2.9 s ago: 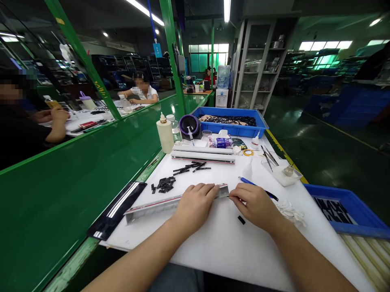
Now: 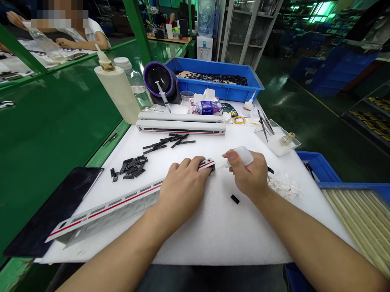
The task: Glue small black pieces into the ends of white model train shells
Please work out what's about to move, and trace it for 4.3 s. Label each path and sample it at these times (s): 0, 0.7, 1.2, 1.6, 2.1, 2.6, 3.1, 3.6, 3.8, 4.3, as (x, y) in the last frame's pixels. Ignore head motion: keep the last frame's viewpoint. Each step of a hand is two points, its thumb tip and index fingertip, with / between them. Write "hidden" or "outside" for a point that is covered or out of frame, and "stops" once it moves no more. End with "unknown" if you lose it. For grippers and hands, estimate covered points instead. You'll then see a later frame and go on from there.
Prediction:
small white glue squeeze bottle: (240, 157) (242, 156) (299, 137) (253, 132) (244, 141) stops
thin metal needle applicator: hidden hidden hidden hidden (278, 127) (285, 136) (221, 163) (218, 162) (226, 159) (309, 127)
right hand: (228, 152)/(225, 161) (230, 150)/(228, 160) (301, 127)/(281, 134) (249, 134)/(252, 127) (282, 130)/(286, 123) (304, 126)/(306, 128) (226, 159)/(224, 161) (222, 158)/(220, 161) (239, 152)/(237, 154) (328, 120)/(321, 120)

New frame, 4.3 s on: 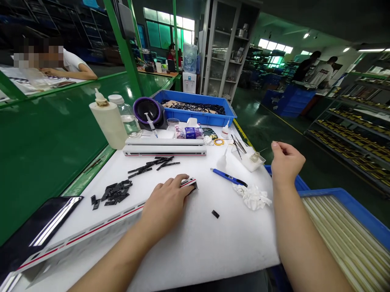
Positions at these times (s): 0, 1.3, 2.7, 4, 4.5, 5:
white model train shell with red stripe: (118, 224) (117, 221) (126, 228) (133, 221) (138, 219) (147, 213)
small black rectangular piece: (216, 214) (214, 212) (192, 194) hidden hidden (135, 259)
left hand: (186, 192)/(193, 191) (184, 189)/(194, 187) (183, 191)/(188, 191) outside/(34, 253) outside/(45, 286) (53, 281)/(64, 272)
right hand: (275, 143)/(273, 143) (221, 216)/(219, 218) (202, 202)/(195, 206) (45, 284)/(36, 287) (123, 266)/(119, 279) (131, 259)/(129, 268)

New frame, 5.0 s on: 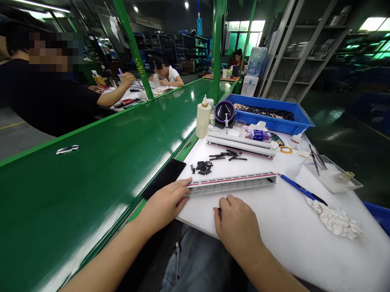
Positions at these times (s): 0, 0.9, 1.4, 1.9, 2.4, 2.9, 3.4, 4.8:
white model train shell with red stripe: (232, 183) (226, 183) (227, 182) (235, 180) (233, 184) (240, 183) stops
small white glue squeeze bottle: (295, 170) (295, 170) (295, 170) (321, 156) (237, 151) (215, 177) stops
left hand: (187, 198)/(189, 196) (182, 197)/(188, 192) (183, 195)/(188, 189) (198, 186)/(195, 185) (200, 188)/(194, 189) stops
right hand: (220, 209)/(220, 213) (190, 195)/(189, 198) (318, 163)/(335, 149) (315, 155)/(317, 145) (243, 139)/(232, 150) (204, 172)/(206, 184) (202, 172)/(207, 186) (205, 171)/(209, 184)

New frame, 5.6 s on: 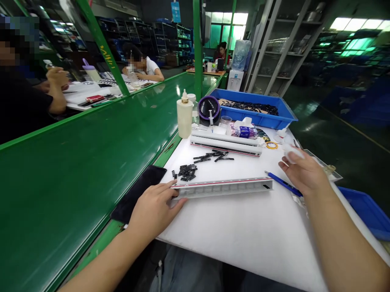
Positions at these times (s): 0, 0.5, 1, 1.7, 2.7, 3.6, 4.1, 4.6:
white model train shell with red stripe: (222, 187) (218, 186) (215, 184) (224, 192) (218, 188) (213, 187) (216, 188) (214, 190)
small white glue squeeze bottle: (292, 152) (278, 157) (271, 162) stops
thin metal needle applicator: hidden hidden (331, 160) (176, 205) hidden hidden hidden hidden
right hand: (287, 153)/(288, 147) (282, 161)/(285, 148) (339, 157)/(335, 160) (190, 195)/(189, 196) (364, 144)/(369, 147) (246, 196)/(242, 176) (253, 191)/(246, 174) (252, 196)/(242, 181)

